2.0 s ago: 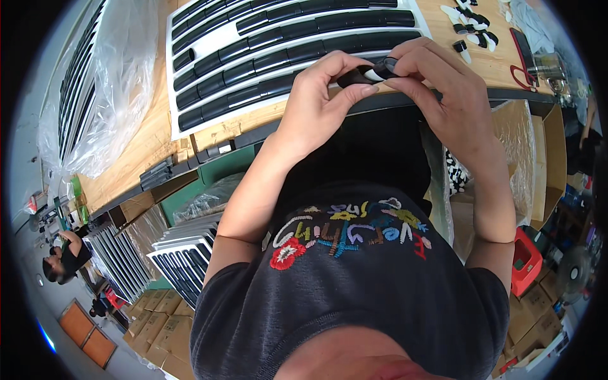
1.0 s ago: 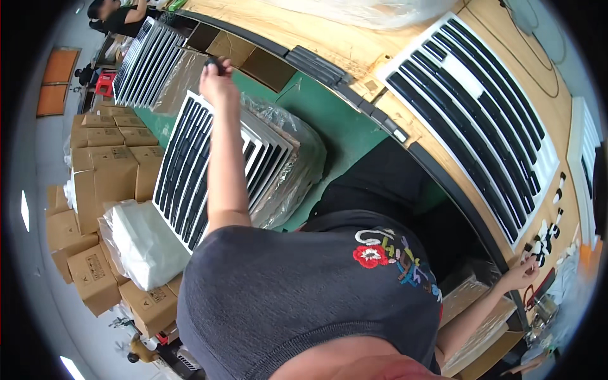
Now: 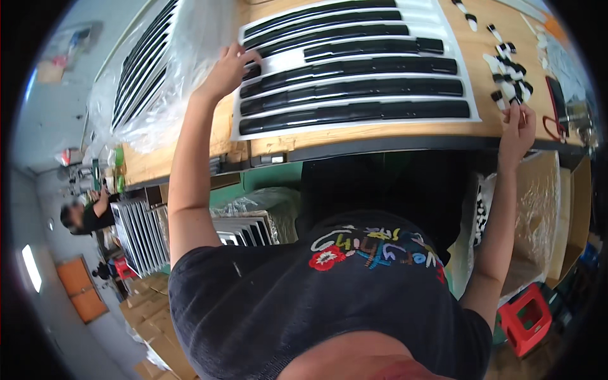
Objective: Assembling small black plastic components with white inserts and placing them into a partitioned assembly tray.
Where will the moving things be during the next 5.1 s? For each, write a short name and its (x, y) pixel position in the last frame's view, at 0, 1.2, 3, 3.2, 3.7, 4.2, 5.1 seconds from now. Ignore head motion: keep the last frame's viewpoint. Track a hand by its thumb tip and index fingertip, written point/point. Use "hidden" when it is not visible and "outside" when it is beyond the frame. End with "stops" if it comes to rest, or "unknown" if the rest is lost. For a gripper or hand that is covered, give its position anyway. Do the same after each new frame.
black base with white insert: (514, 104) (420, 111) hidden hidden hidden hidden hidden
black plastic cap: (251, 70) (397, 105) hidden (429, 44) stops
black plastic cap: hidden hidden (478, 58) (502, 97) (503, 103) (490, 89) (462, 88)
black base with white insert: hidden (494, 96) (510, 98) (509, 90) (502, 77) (494, 80) (474, 87)
left hand: (241, 69)/(257, 60) (407, 112)/(409, 99) (458, 65)/(464, 45) (487, 104)/(491, 77) (487, 112)/(488, 83) (494, 103)/(489, 83) (460, 97)/(462, 83)
right hand: (515, 104)/(515, 104) (424, 123)/(433, 129) (509, 102)/(510, 95) (514, 101)/(519, 98) (509, 67)/(505, 71) (489, 79)/(493, 88) (479, 96)/(477, 83)

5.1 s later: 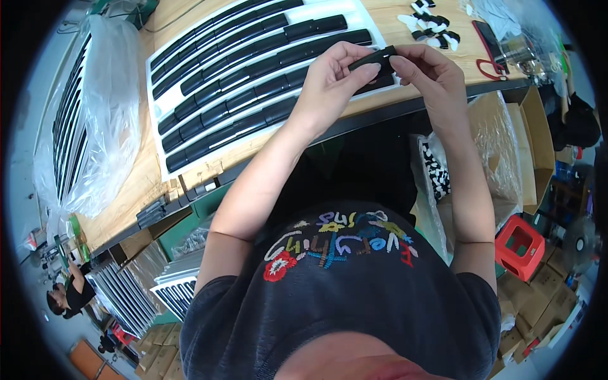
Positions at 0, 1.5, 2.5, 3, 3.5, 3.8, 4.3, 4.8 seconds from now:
black plastic cap: (367, 65) (357, 19) (336, 26) stops
black plastic cap: (274, 23) (280, 20) (357, 73) (352, 66) (344, 69) (368, 98) (355, 117) (367, 16)
black base with white insert: hidden hidden (413, 53) (377, 55) (363, 59) (390, 97) (374, 119) (382, 16)
left hand: (375, 70)/(375, 53) (281, 18)/(290, 12) (359, 75)/(359, 60) (354, 67)/(352, 54) (349, 72)/(350, 58) (375, 104)/(372, 86) (366, 127)/(360, 110) (286, 50)/(289, 39)
right hand: (396, 62)/(392, 49) (366, 13)/(375, 15) (417, 48)/(417, 39) (389, 52)/(386, 44) (378, 66)/(371, 64) (400, 39)/(363, 43) (368, 52)/(331, 81) (378, 12)/(383, 6)

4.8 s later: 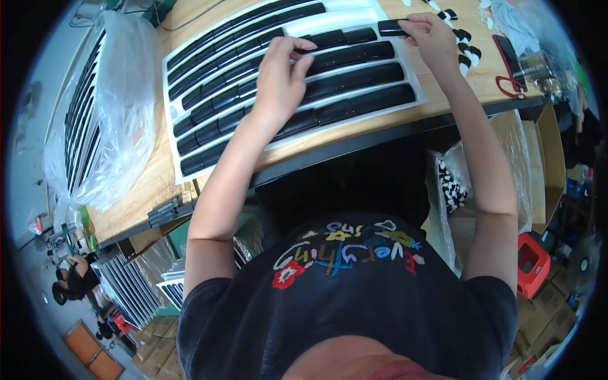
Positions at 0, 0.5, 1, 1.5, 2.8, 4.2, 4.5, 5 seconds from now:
black plastic cap: (392, 28) (370, 31) stops
black plastic cap: (271, 36) (279, 25) (274, 25) (318, 53) (441, 69) (357, 15) stops
black plastic cap: hidden hidden hidden hidden (255, 46) (255, 44) (256, 45) (281, 60)
left hand: (309, 58)/(312, 47) (277, 26)/(291, 21) (273, 27)/(272, 20) (317, 56)/(303, 44) (380, 94)/(375, 79) (248, 41)/(263, 29) (253, 39)/(259, 33) (304, 51)/(291, 37)
right hand: (403, 23)/(408, 17) (382, 23)/(383, 25) (428, 42)/(431, 35) (500, 28)/(497, 30) (448, 62)/(445, 49) (362, 10)/(374, 10) (445, 33)/(449, 28) (435, 37)/(443, 36)

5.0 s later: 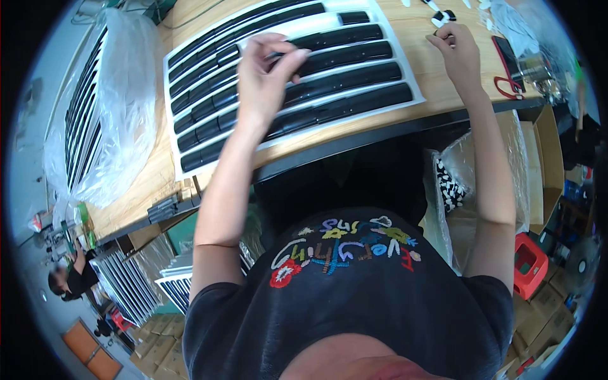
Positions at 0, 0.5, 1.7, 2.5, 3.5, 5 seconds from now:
black plastic cap: (277, 59) (317, 92) (278, 113) (291, 27) (313, 23) (313, 23)
black base with white insert: (443, 37) (349, 88) (310, 104) hidden hidden hidden
black plastic cap: (227, 54) (227, 54) (227, 54) hidden (284, 78) (274, 30)
black base with white insert: hidden hidden hidden hidden (332, 50) (293, 23)
left hand: (300, 51)/(287, 36) (324, 93)/(320, 81) (288, 110)/(289, 97) (253, 53)/(248, 37) (301, 79)/(291, 63) (221, 50)/(219, 39)
right hand: (431, 35)/(439, 34) (358, 84)/(362, 85) (312, 114)/(328, 118) (310, 27)/(326, 35) (351, 50)/(352, 55) (287, 25)/(306, 28)

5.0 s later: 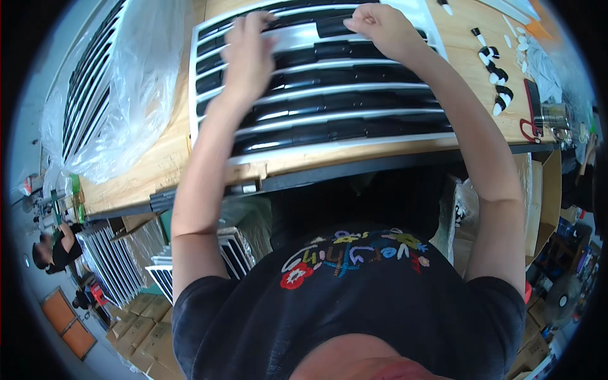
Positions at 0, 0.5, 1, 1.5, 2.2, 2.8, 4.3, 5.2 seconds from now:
black plastic cap: hidden (254, 38) (323, 54) (349, 103) (335, 120) (307, 36) stops
black base with white insert: (445, 6) (445, 2) (392, 68) (385, 104) (363, 119) hidden hidden hidden
black plastic cap: (228, 58) (228, 58) (228, 58) (228, 58) (228, 58) (233, 47) (405, 152) (432, 34)
black base with white insert: hidden hidden hidden hidden hidden hidden (421, 150) (445, 36)
left hand: (269, 33)/(270, 20) (254, 44)/(258, 35) (314, 56)/(310, 47) (356, 102)/(354, 91) (348, 118)/(349, 107) (228, 52)/(238, 44) (407, 146)/(402, 135) (202, 65)/(211, 58)
right hand: (347, 24)/(364, 33) (445, 7)/outside (405, 69)/(404, 73) (386, 107)/(395, 109) (364, 124)/(378, 131) (312, 30)/(335, 42) (424, 160)/(438, 165) (446, 33)/(450, 40)

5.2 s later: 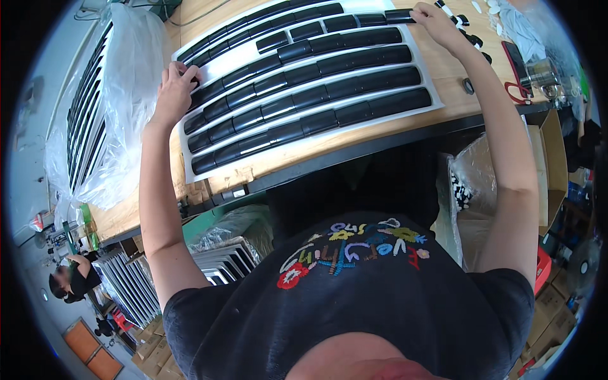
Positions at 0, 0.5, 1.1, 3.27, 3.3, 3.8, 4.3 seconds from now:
black plastic cap: (399, 16) (368, 15) hidden hidden hidden hidden hidden
black plastic cap: (190, 76) (199, 77) (382, 107) (373, 18) (378, 17) (374, 18) hidden
black base with white insert: hidden hidden (418, 100) (394, 16) (394, 15) (391, 17) hidden
left hand: (189, 84)/(196, 76) (200, 73)/(187, 61) (379, 99)/(384, 91) (266, 71)/(260, 66) (237, 58)/(231, 55) (194, 74)/(186, 70) (231, 64)/(231, 49)
right hand: (413, 13)/(420, 19) (434, 24)/(432, 21) (433, 111)/(413, 87) (378, 17)/(378, 16) (391, 8)/(397, 3) (386, 9)/(386, 7) (348, 12)/(348, 11)

